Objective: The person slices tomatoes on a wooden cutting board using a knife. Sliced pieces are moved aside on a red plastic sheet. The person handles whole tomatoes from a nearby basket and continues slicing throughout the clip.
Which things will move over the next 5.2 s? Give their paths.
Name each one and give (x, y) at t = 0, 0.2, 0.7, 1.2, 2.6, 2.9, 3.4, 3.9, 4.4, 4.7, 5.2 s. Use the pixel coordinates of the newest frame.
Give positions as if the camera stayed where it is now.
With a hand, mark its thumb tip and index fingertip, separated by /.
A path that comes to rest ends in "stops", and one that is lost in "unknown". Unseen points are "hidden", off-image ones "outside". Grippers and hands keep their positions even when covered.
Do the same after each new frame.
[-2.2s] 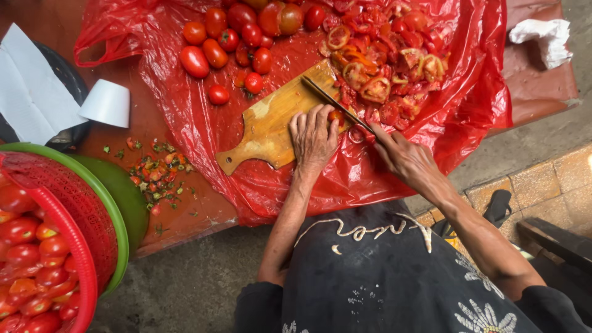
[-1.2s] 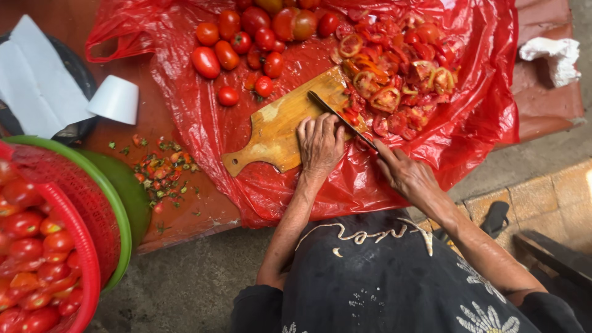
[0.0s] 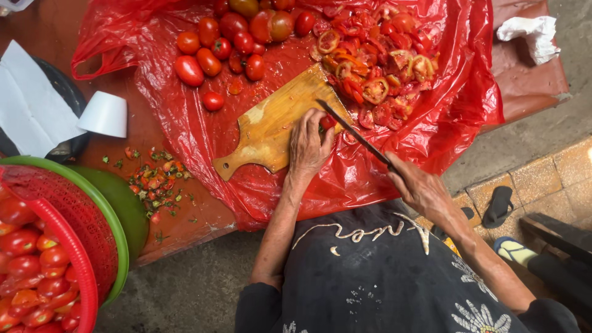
kitchen knife: (356, 135) (358, 141) (342, 119) (349, 128) (358, 141) (350, 136) (354, 139) (356, 139) (350, 138) stops
left hand: (330, 128)/(321, 110) (329, 132)/(321, 116) (330, 126)/(323, 112) (330, 127)/(322, 114) (326, 127)/(321, 116) (325, 126)/(321, 116) (324, 125)/(315, 116) (325, 124)/(317, 115) (319, 124)/(316, 119) stops
right hand: (391, 176)/(388, 152) (396, 183)/(393, 159) (381, 159)/(375, 135) (388, 170)/(382, 145) (394, 177)/(388, 152) (387, 176)/(381, 154) (393, 178)/(388, 154) (392, 172)/(384, 149) (387, 179)/(383, 154) (386, 176)/(383, 151) (392, 177)/(387, 152)

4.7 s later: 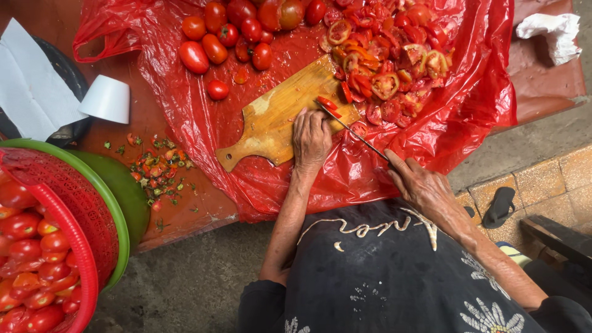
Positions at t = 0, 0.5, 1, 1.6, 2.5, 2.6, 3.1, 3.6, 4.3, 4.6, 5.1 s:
kitchen knife: (354, 133) (357, 132) (352, 131) (331, 103) (339, 105) (345, 98) (347, 112) (345, 125) (316, 128) (355, 103) (352, 121)
small oval red tomato: (217, 90) (217, 90) (217, 90) (217, 90) (217, 90) (217, 90) (217, 90) (217, 90) (200, 89) (226, 88) (327, 103)
left hand: (323, 120)/(321, 115) (321, 118)/(317, 112) (316, 117)/(313, 108) (323, 114)/(321, 113) (239, 142)/(247, 138) (175, 173)/(168, 165) (240, 129)/(245, 126) (321, 118)/(318, 107) (220, 94)/(211, 84) (244, 95)/(229, 82) (323, 122)/(319, 102)
right hand: (390, 174)/(388, 149) (396, 175)/(392, 150) (389, 172)/(386, 147) (365, 142)/(361, 118) (377, 150)/(375, 125) (380, 147)/(379, 122) (381, 154)/(379, 128) (380, 167)/(376, 141) (356, 159)/(349, 136) (383, 143)/(382, 119) (386, 168)/(384, 143)

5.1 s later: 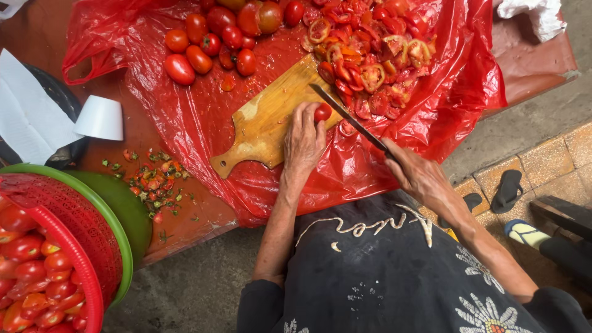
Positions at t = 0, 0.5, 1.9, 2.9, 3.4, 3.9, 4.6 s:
kitchen knife: (351, 119) (329, 103) (340, 122) (331, 114) (334, 105) (305, 103) (312, 104)
small oval red tomato: (322, 112) (321, 113) (314, 120) (315, 119) (316, 119) (309, 120) (305, 115)
left hand: (322, 122)/(315, 104) (325, 122)/(318, 105) (322, 121)/(314, 111) (321, 117)/(315, 110) (314, 115)/(314, 109) (310, 115)/(308, 110) (302, 104)/(301, 104)
right hand: (389, 164)/(384, 139) (366, 140)/(360, 118) (382, 158)/(374, 133) (371, 151)/(366, 129) (370, 146)/(364, 124) (344, 135)/(339, 113) (349, 141)/(345, 118)

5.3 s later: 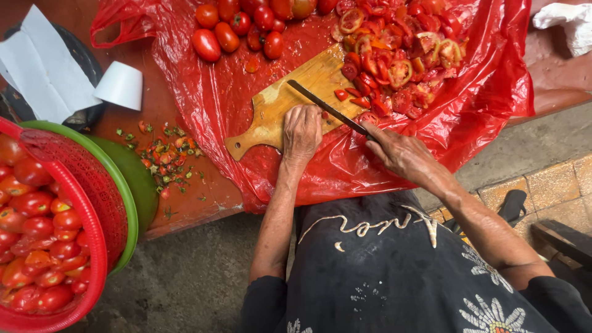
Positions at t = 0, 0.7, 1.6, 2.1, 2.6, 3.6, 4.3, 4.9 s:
kitchen knife: (330, 110) (354, 108) (380, 109) (360, 129) (384, 119) (368, 131) (368, 134) (362, 99)
small orange-red tomato piece: (253, 65) (253, 65) (248, 70) (333, 95) (338, 118) hidden hidden hidden
deep red oval tomato: (326, 6) (326, 6) (326, 6) (326, 6) (326, 6) (350, 125) stops
left hand: (318, 114)/(317, 109) (263, 115)/(265, 119) (251, 73)/(252, 74) (336, 114)/(333, 109) (322, 77)/(321, 67) (343, 128)/(338, 110) (343, 128)/(338, 116) (343, 128)/(341, 117)
right hand: (367, 144)/(361, 119) (389, 152)/(384, 129) (404, 153)/(408, 129) (393, 171)/(392, 146) (408, 167)/(411, 141) (403, 176)/(402, 151) (406, 175)/(402, 149) (397, 142)/(393, 120)

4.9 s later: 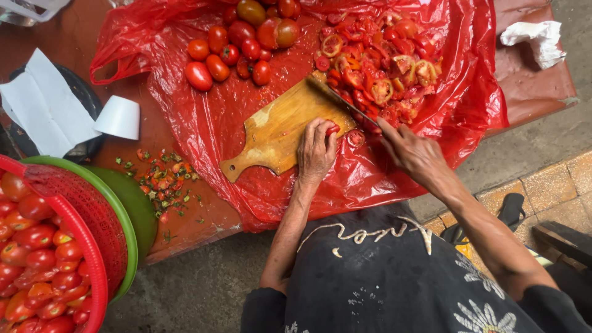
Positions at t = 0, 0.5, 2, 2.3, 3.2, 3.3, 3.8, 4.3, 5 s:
kitchen knife: (347, 105) (330, 123) (333, 118) (345, 116) (348, 126) (351, 133) (324, 112) (352, 139) (360, 128)
red plum tomato: (262, 72) (262, 72) (262, 72) (262, 72) (325, 122) (324, 125) (323, 124) (320, 128) (323, 130)
left hand: (332, 134)/(328, 124) (332, 132)/(326, 123) (331, 125)/(326, 117) (308, 116)/(306, 109) (327, 131)/(318, 114) (326, 131)/(319, 115) (325, 129)/(319, 116) stops
right hand: (384, 143)/(379, 122) (368, 157)/(362, 135) (372, 156)/(366, 132) (379, 158)/(373, 133) (385, 167)/(382, 143) (389, 174)/(384, 150) (364, 151)/(357, 127) (397, 180)/(391, 156) (393, 171)/(388, 149)

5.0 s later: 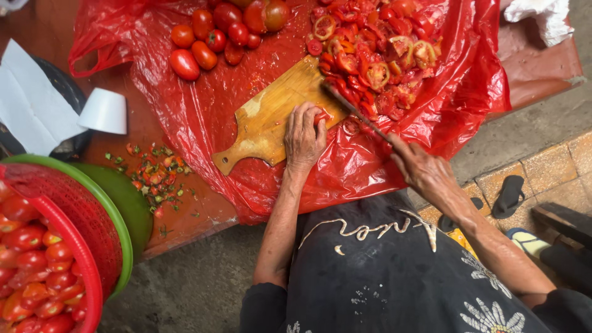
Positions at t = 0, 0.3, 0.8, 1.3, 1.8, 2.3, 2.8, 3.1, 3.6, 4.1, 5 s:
kitchen knife: (359, 115) (355, 132) (328, 106) (352, 132) (351, 105) (352, 121) (398, 146) (399, 133) (398, 117) (376, 126) (371, 88)
red plum tomato: (321, 117) (325, 117) (330, 118) (328, 117) (341, 113) (344, 122) (344, 106) (344, 106) (344, 106) (344, 106) hidden
left hand: (321, 119)/(316, 108) (325, 124)/(317, 109) (330, 124)/(324, 110) (329, 123)/(323, 110) (332, 121)/(331, 105) (338, 122)/(338, 110) (340, 85)/(337, 78) (330, 86)/(329, 86) (345, 83)/(343, 82) (317, 91)/(316, 93) (175, 212)/(161, 208)
right hand: (394, 158)/(388, 135) (397, 174)/(393, 149) (362, 145)/(355, 126) (387, 174)/(384, 151) (377, 148)/(377, 124) (378, 166)/(379, 143) (419, 195)/(420, 173) (417, 184)/(423, 160) (414, 168)/(421, 145) (400, 178)/(400, 155) (395, 130)/(397, 108)

